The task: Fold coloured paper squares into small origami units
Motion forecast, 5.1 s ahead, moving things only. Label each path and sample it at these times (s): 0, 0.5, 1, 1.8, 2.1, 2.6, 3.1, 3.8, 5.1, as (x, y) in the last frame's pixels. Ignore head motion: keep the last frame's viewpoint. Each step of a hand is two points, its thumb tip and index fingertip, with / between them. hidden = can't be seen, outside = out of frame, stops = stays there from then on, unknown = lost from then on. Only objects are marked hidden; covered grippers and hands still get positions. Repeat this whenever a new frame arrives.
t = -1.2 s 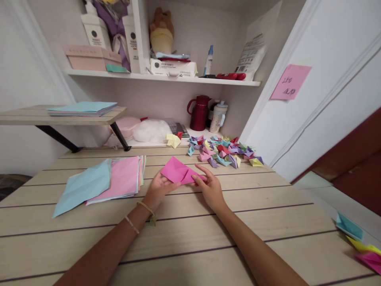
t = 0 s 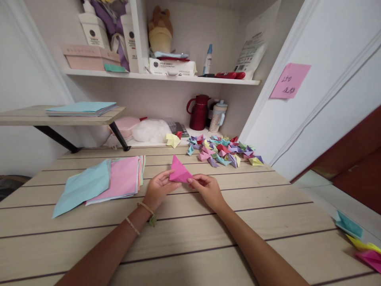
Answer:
magenta folded origami paper: (179, 172) (182, 178) (184, 180) (185, 185) (183, 192) (185, 185) (183, 183) (183, 185) (187, 188)
left hand: (180, 185)/(176, 172) (178, 182)/(175, 171) (178, 181)/(178, 183) (180, 183)/(181, 181) (179, 180)/(181, 176) (178, 181)/(177, 180) (180, 184)/(178, 178) (180, 183)/(180, 186) (183, 187)/(180, 181)
right hand: (190, 181)/(189, 182) (189, 182)/(186, 184) (191, 181)/(191, 187) (189, 186)/(186, 176) (192, 188)/(183, 183) (191, 183)/(189, 182) (191, 183)/(188, 176) (189, 185)/(188, 192) (188, 187)/(186, 191)

